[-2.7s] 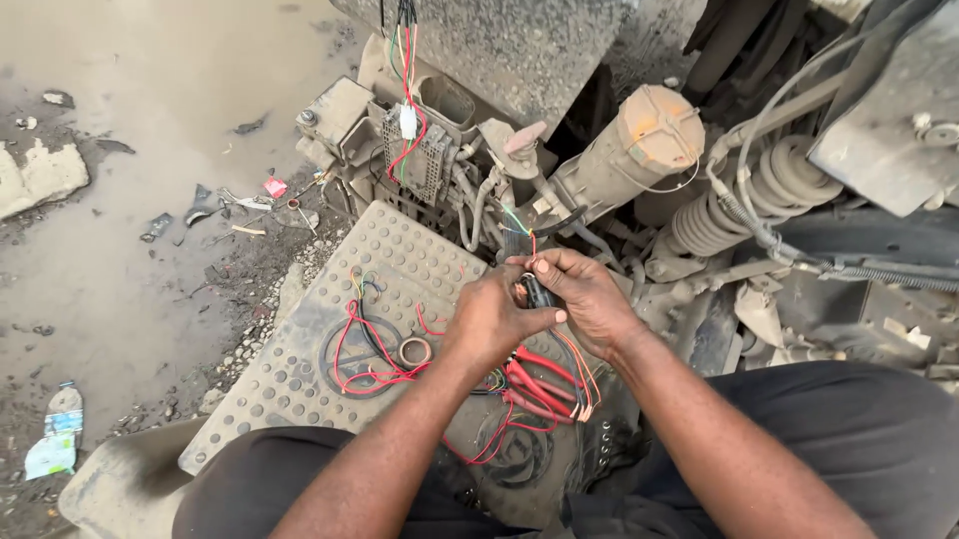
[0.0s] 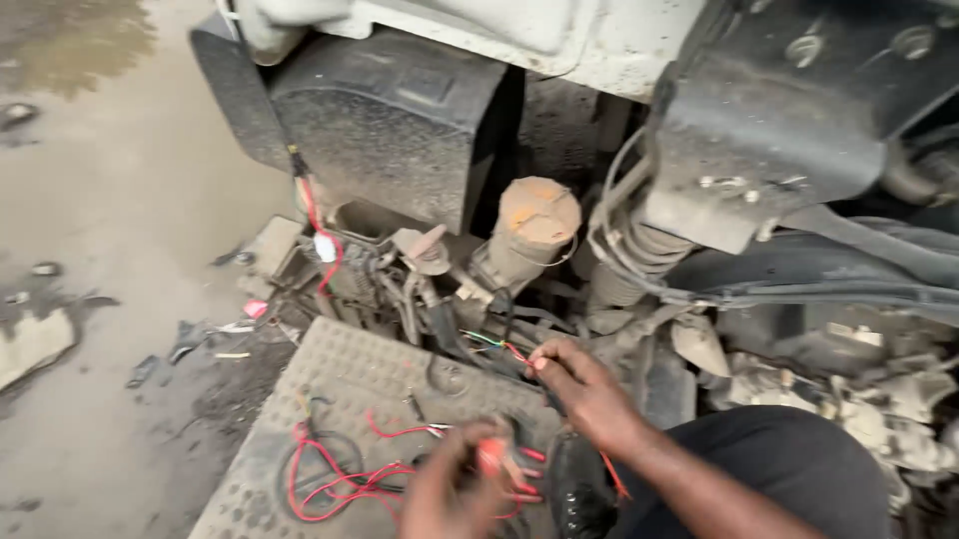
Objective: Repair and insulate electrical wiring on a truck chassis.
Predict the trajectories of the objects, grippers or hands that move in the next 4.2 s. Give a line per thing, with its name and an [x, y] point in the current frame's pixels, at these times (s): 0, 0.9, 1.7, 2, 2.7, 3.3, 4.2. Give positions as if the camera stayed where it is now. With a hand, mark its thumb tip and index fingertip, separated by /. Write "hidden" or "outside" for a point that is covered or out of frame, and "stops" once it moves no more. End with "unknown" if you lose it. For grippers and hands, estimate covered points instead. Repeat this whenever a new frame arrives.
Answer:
black electrical tape roll: hidden [518, 371] [530, 372] [556, 363] [546, 355] [563, 365] [528, 375]
wire bundle with orange and blue leads: [551, 389] [551, 376] [570, 385] [576, 392] [588, 393] stops
right hand: [542, 361]/[531, 364] [544, 371]/[543, 361] [560, 373]/[561, 363] [566, 376]/[568, 359] [570, 377]/[564, 382] [572, 379]/[567, 361] [560, 371]/[562, 367]

